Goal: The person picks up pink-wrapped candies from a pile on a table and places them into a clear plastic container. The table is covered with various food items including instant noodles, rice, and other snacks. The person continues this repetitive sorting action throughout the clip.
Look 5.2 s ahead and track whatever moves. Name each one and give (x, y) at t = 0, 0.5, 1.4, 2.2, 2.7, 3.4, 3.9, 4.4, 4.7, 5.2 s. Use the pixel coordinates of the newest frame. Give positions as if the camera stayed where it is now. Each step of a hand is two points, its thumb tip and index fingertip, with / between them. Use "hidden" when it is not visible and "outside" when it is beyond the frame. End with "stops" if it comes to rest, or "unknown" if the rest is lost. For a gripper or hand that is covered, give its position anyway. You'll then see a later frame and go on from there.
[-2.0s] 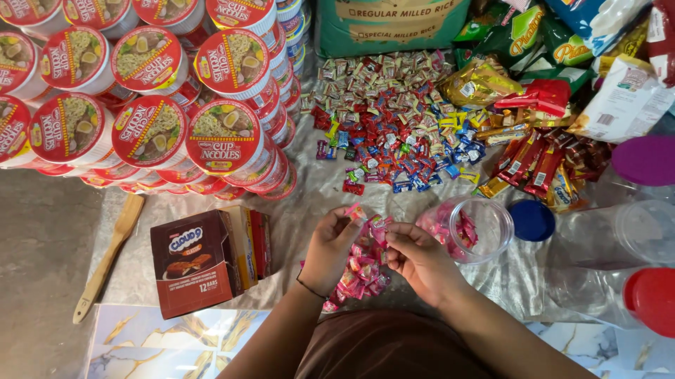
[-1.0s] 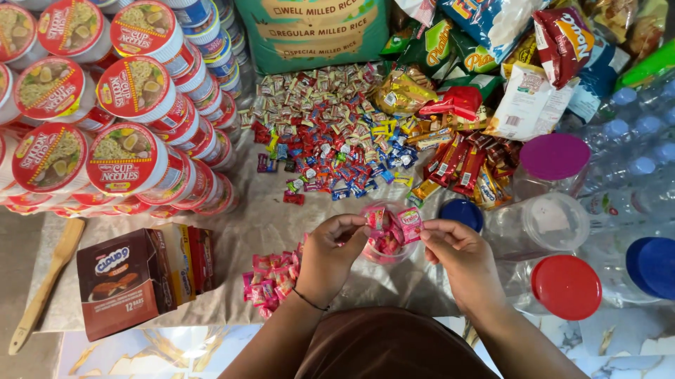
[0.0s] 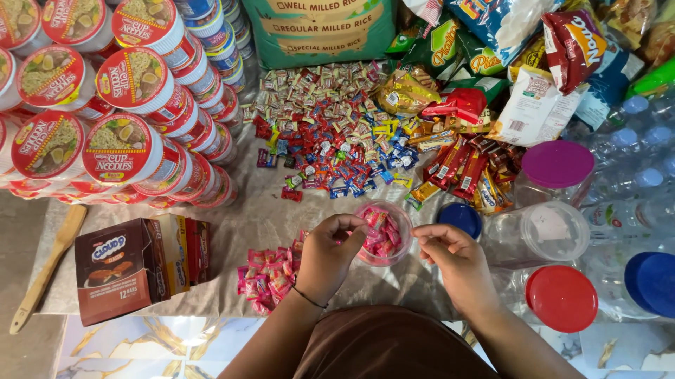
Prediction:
pink-wrapped candy: (374, 219) (356, 228) hidden hidden hidden hidden hidden hidden hidden hidden
pink-wrapped candy: hidden hidden hidden hidden hidden (284, 231) (304, 208) (375, 209) (382, 210) (381, 212)
pink-wrapped candy: hidden hidden hidden hidden (306, 249) (314, 230) (347, 214) (420, 210) (426, 210) hidden
left hand: (364, 232)/(364, 227) (373, 228)/(368, 220) (307, 210)/(315, 197) (276, 268)/(270, 264) (290, 264)/(286, 255) (282, 245)/(282, 237) (299, 224)/(298, 215) (370, 225)/(366, 219) stops
right hand: (424, 240)/(415, 234) (427, 242)/(419, 235) (382, 282)/(377, 276) (304, 271)/(309, 265) (305, 256)/(311, 255) (313, 238)/(308, 240) (356, 229)/(355, 221) (434, 227)/(430, 219) (439, 225)/(435, 218) (420, 235)/(421, 227)

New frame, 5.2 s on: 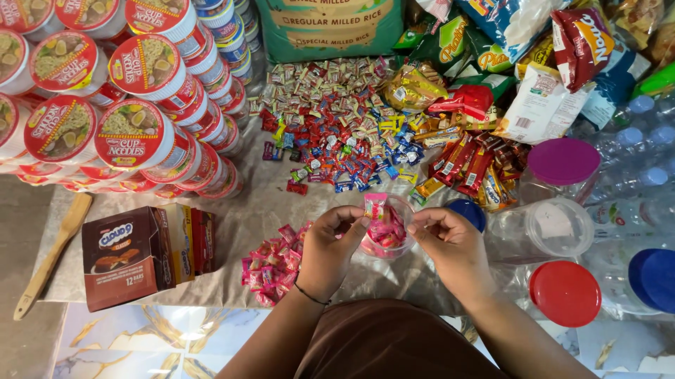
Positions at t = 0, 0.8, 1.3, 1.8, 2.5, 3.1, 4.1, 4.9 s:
pink-wrapped candy: hidden hidden hidden hidden hidden hidden (282, 211) (371, 200)
pink-wrapped candy: hidden hidden hidden hidden hidden hidden (301, 209) (412, 199)
left hand: (365, 223)/(364, 216) (368, 224)/(364, 215) (372, 225)/(381, 212) (318, 184)/(320, 173) (264, 240)/(258, 227) (273, 247)/(263, 239) (276, 224)/(282, 212) (363, 212)/(366, 200)
right hand: (413, 230)/(415, 222) (425, 229)/(425, 220) (433, 231)/(434, 222) (415, 243)/(409, 235) (295, 229)/(295, 224) (302, 233)/(302, 219) (304, 216)/(301, 213) (422, 217)/(422, 211)

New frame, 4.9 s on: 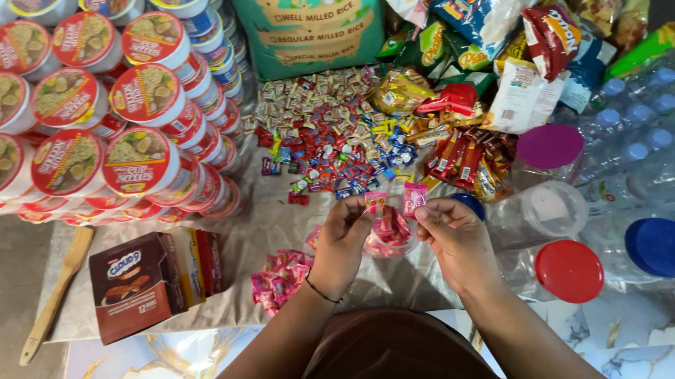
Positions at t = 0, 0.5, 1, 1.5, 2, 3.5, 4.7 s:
pink-wrapped candy: (376, 204) (385, 204) (375, 211) (382, 210) (388, 211) hidden hidden
pink-wrapped candy: (415, 199) (429, 199) (411, 227) hidden hidden hidden hidden
left hand: (369, 216)/(370, 204) (377, 217)/(378, 207) (372, 222)/(368, 211) (380, 223)/(373, 212) (384, 222)/(376, 214) (352, 212)/(358, 203) (316, 239)/(317, 240)
right hand: (426, 215)/(425, 209) (438, 217)/(437, 210) (425, 228)/(424, 223) (437, 231)/(435, 226) (440, 234)/(439, 228) (377, 289)/(367, 282) (340, 241)/(339, 247)

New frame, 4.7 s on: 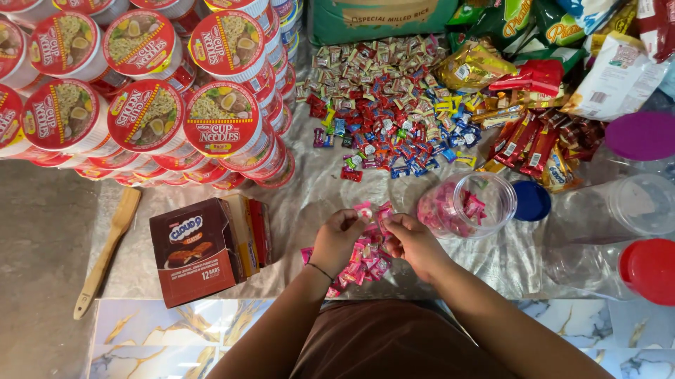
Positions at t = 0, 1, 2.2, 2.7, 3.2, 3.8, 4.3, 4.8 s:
pink-wrapped candy: (364, 212) (420, 186) (451, 188) (451, 189) (454, 203) hidden hidden hidden
pink-wrapped candy: (384, 215) (457, 197) (481, 204) hidden hidden hidden hidden hidden
left hand: (364, 220)/(363, 221) (413, 193)/(416, 186) (449, 197)/(443, 193) (449, 199)/(443, 195) (474, 203)/(461, 196) (459, 186)/(447, 184) (394, 198)/(391, 192) (359, 253)/(340, 237)
right hand: (387, 223)/(384, 229) (468, 203)/(455, 203) (501, 205)/(489, 193) (513, 207)/(499, 198) (514, 210)/(502, 202) (514, 216)/(503, 209) (453, 267)/(426, 253) (385, 231)/(383, 223)

